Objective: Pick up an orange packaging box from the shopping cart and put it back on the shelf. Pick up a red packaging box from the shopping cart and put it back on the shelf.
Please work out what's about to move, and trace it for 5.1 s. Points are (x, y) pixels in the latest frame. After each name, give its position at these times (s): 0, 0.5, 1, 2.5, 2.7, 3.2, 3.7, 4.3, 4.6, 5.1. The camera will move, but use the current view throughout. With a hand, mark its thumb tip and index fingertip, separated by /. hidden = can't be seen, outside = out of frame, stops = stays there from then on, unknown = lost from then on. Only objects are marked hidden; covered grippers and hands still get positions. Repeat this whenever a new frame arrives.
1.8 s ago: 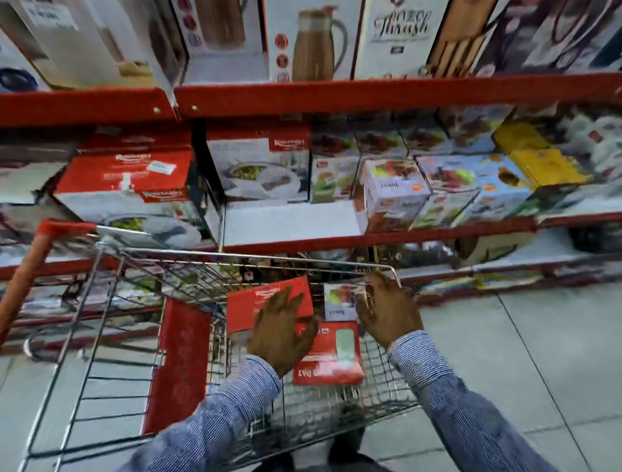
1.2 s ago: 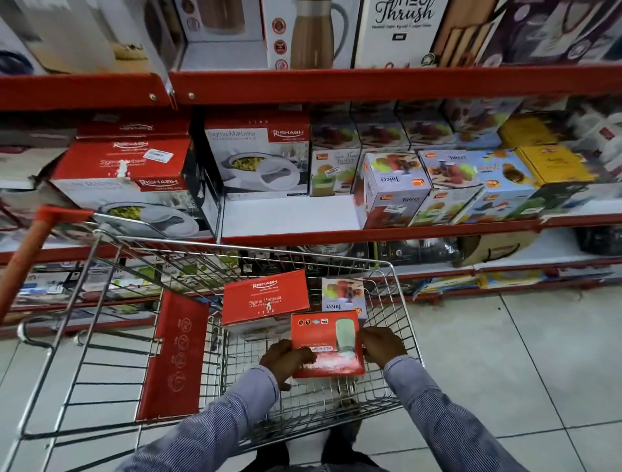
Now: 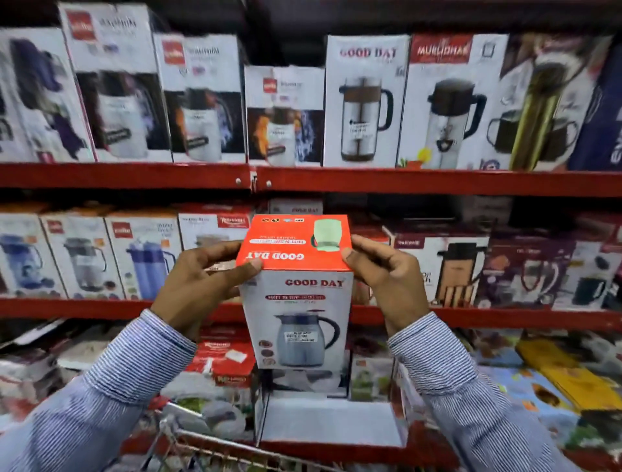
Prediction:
orange and white Good Day blue flask box: (296, 294) (287, 261) (290, 243) (294, 255) stops
red Rishabh casserole box: outside outside outside outside outside outside outside (296, 455) (308, 403) (312, 381)
left hand: (260, 265)/(258, 245) (257, 231)/(252, 213) (261, 234)/(255, 210) (294, 345)/(285, 304) (288, 414)/(281, 373) outside outside (241, 422)/(234, 442) (257, 375)/(254, 389) (267, 377)/(262, 374)
right hand: (344, 254)/(350, 236) (332, 226)/(335, 212) (328, 226)/(332, 210) (328, 337)/(334, 295) (337, 404)/(343, 362) outside outside (355, 408)/(353, 422) (367, 373)/(364, 375) (363, 379)/(362, 368)

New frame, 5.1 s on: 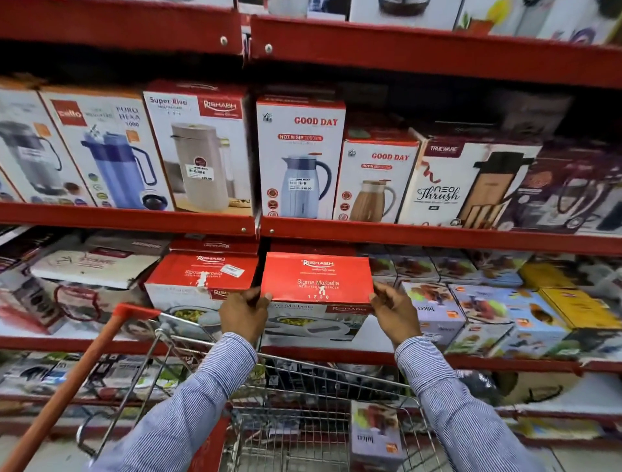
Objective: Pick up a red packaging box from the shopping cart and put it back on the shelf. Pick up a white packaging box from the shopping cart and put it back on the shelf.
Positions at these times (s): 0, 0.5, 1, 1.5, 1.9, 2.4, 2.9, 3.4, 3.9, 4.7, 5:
small white juicer box: (376, 435) (376, 435) (376, 435) (376, 435) (378, 429) (396, 433) (426, 356) (421, 315) (412, 309) (416, 298) (418, 296)
left hand: (269, 293)/(263, 289) (266, 296)/(261, 294) (295, 316)/(272, 287) (361, 433)/(348, 396) (372, 449)/(361, 442) (372, 425)/(371, 428) (393, 347)/(381, 342) (381, 333)/(373, 311) (373, 331)/(366, 310) (378, 308)/(363, 299) (376, 308)/(362, 299)
right hand: (370, 296)/(369, 285) (360, 298)/(358, 286) (364, 320)/(369, 293) (411, 420)/(408, 410) (400, 436)/(396, 439) (417, 413)/(409, 419) (438, 340)/(437, 338) (430, 326)/(428, 311) (418, 324)/(414, 311) (398, 307)/(404, 285) (403, 324)/(397, 280)

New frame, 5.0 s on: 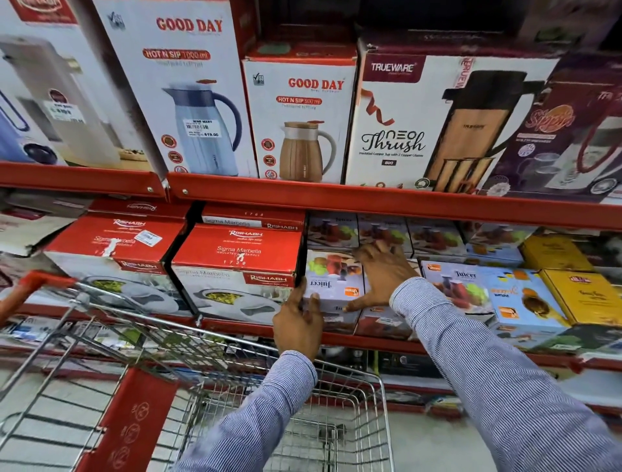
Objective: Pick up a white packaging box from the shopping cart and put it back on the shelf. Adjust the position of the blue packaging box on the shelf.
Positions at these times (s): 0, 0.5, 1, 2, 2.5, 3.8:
red Rishabh casserole box: (237, 272) (237, 272) (237, 272) (231, 277) (212, 276) (212, 276)
small white juicer box: (333, 288) (333, 288) (309, 292) (161, 312) stops
left hand: (312, 290)/(302, 277) (312, 292)/(302, 279) (269, 306)/(268, 298) (191, 295)/(173, 272) (147, 169)/(130, 147) (165, 136)/(119, 80)
right hand: (346, 309)/(356, 254) (346, 310)/(354, 255) (332, 309)/(349, 258) (274, 305)/(302, 278) (234, 188)/(250, 157) (205, 87)/(229, 53)

